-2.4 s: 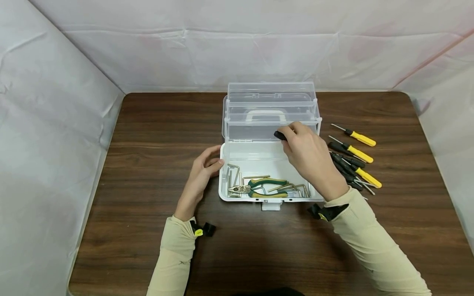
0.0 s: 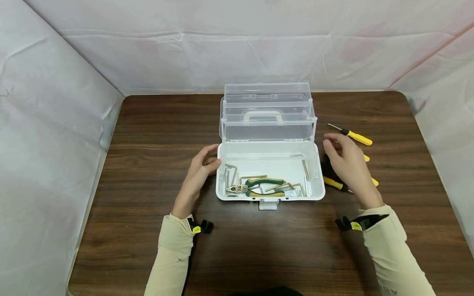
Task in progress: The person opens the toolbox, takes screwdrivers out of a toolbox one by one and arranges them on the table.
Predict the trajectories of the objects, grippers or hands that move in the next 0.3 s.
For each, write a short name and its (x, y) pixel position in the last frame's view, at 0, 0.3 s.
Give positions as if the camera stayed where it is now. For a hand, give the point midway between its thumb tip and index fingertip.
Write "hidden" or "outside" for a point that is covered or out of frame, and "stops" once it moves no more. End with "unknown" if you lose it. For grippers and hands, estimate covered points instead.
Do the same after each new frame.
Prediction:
left hand: (218, 152) (214, 143)
right hand: (325, 139) (324, 119)

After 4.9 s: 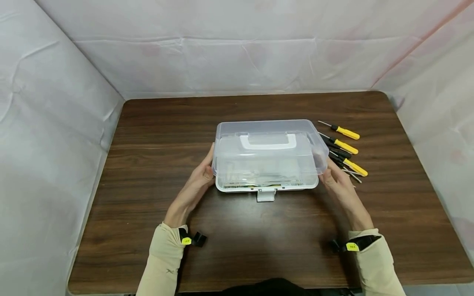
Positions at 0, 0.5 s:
right hand: (320, 160) (317, 170)

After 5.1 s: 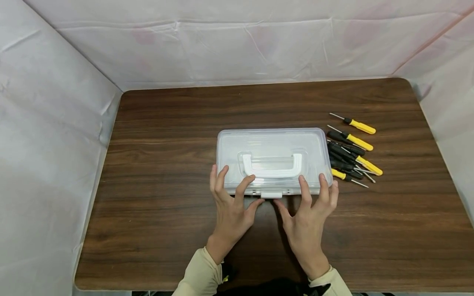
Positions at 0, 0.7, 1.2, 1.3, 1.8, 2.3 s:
right hand: (288, 193) (289, 203) (276, 201) (277, 201) (287, 201) (283, 191)

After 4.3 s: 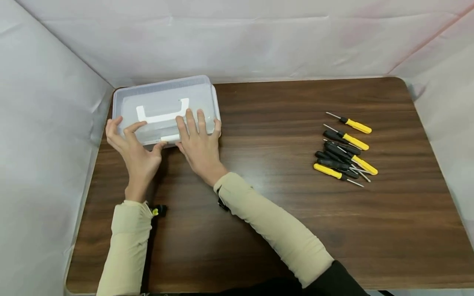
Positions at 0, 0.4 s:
white plastic toolbox with clear lid: (166, 113) (158, 101)
left hand: (152, 132) (142, 116)
right hand: (175, 130) (164, 114)

